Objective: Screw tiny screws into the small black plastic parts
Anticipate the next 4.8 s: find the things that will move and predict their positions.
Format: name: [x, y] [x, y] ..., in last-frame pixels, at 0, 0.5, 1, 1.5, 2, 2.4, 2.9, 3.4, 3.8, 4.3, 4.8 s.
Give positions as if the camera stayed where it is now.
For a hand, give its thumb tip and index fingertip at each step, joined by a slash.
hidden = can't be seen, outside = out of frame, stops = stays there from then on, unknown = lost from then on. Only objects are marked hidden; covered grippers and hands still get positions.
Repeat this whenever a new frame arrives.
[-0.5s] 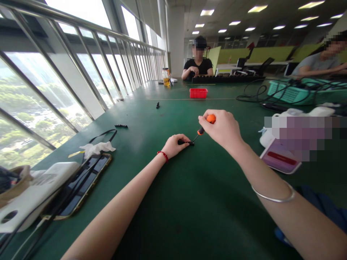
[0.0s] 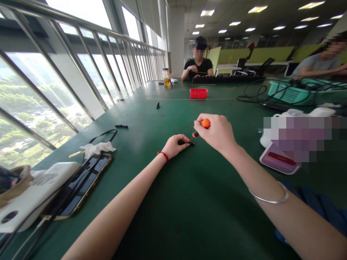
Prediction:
orange and black screwdriver: [198, 131] [198, 129] [197, 127] [198, 131] [197, 130] [198, 129] [198, 130] [197, 130] [197, 130] [196, 127] [202, 111]
right hand: [197, 122]/[198, 129] [195, 126]/[197, 124] [192, 126]/[196, 116] [192, 122]/[198, 118] [192, 125]/[195, 121] [191, 126]/[194, 119] [189, 123]/[196, 117] [191, 124]/[195, 124] [191, 126]/[195, 122] [189, 129]/[192, 119] [194, 116]/[195, 116]

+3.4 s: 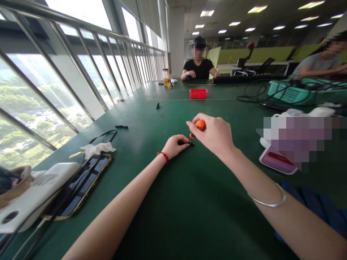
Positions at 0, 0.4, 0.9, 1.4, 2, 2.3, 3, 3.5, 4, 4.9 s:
orange and black screwdriver: [196, 130] [197, 131] [196, 127] [202, 112] [201, 139] [200, 141] stops
right hand: [190, 124]/[195, 124] [191, 126]/[194, 122] [189, 129]/[192, 119] [194, 116]/[194, 116] [195, 145]/[195, 142] stops

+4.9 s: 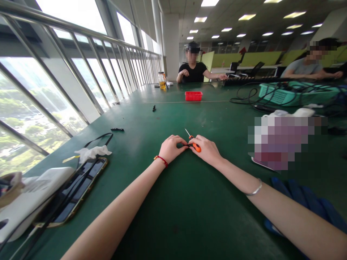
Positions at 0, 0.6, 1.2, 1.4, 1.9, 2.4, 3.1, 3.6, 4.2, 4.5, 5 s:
orange and black screwdriver: [194, 143] [195, 144] [195, 144] [195, 143] [196, 142] [205, 135] [199, 139] [198, 141] [197, 143] [196, 143] [200, 119]
small black plastic part: [185, 145] [185, 145] [188, 145] [188, 145] [187, 145] [188, 147] [132, 144] [120, 152] [121, 150] [121, 150] [166, 146]
left hand: [187, 147]/[187, 146] [187, 146]/[189, 144] [186, 147]/[189, 143] [186, 146]/[189, 142] [187, 146]/[189, 140] [186, 148]/[187, 147] [135, 146]/[134, 146] [115, 149]/[114, 149] [120, 149]/[117, 151] [121, 151]/[119, 151] [169, 147]/[170, 146]
right hand: [192, 148]/[189, 145] [191, 148]/[189, 145] [192, 148]/[190, 146] [191, 148]/[190, 145] [192, 146]/[190, 144] [200, 137]/[198, 137] [197, 142]/[194, 143] [195, 144]/[193, 144] [194, 146]/[192, 146] [194, 146]/[192, 147] [198, 117]/[203, 119]

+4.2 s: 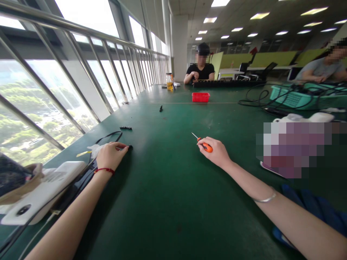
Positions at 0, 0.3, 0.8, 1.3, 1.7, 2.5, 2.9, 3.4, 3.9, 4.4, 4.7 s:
orange and black screwdriver: [203, 144] [203, 144] [208, 120] [203, 129] [201, 130] [200, 127] [198, 126] [207, 128] stops
small black plastic part: [129, 147] [129, 148] [172, 145] [191, 146] stops
left hand: [129, 147]/[126, 149] [129, 148]/[127, 148] [175, 147]/[176, 146] [192, 148]/[194, 146] stops
right hand: [201, 147]/[198, 147] [200, 147]/[198, 147] [207, 118]/[211, 120] [200, 121]/[205, 127] [198, 121]/[203, 129] [197, 124]/[198, 121] [192, 126]/[195, 123] [206, 118]/[207, 126] stops

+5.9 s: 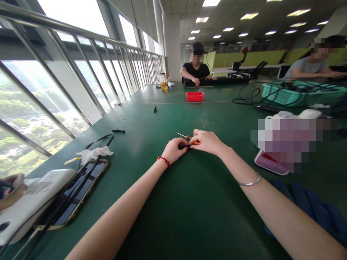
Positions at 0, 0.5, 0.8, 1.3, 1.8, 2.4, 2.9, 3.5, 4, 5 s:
orange and black screwdriver: [191, 140] [191, 140] [191, 140] [202, 128] [202, 131] [201, 129] [201, 128] [201, 124] [202, 125] [200, 128]
right hand: [192, 146]/[190, 146] [191, 147]/[190, 146] [192, 147]/[191, 147] [199, 123]/[201, 127] [199, 124]/[202, 130] [199, 117]/[202, 125] [200, 121]/[201, 119] [198, 114]/[202, 121] [201, 116]/[202, 117] [199, 117]/[201, 120]

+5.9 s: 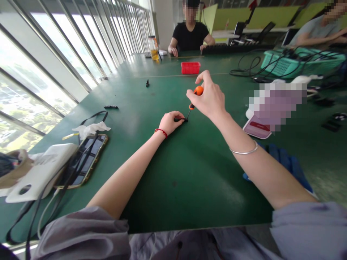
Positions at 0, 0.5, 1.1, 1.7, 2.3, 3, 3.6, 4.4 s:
orange and black screwdriver: [195, 100] [196, 101] [193, 102] [190, 115] [190, 116] [190, 114] [198, 109] [194, 112]
small black plastic part: [181, 119] [181, 119] [177, 117] [179, 118] [180, 119] [181, 118] [176, 118] [119, 123]
left hand: [183, 120]/[184, 119] [183, 120]/[184, 120] [179, 119]/[180, 118] [181, 119]/[182, 119] [181, 119]/[181, 118] [183, 119]/[183, 118] [177, 120]/[178, 119] [115, 120]/[111, 121]
right hand: [189, 90]/[194, 83] [188, 86]/[194, 91] [187, 107]/[188, 106] [187, 121]/[186, 119] [187, 121]/[185, 119] [187, 119]/[185, 118] [194, 112]/[192, 111] [191, 116]/[189, 116]

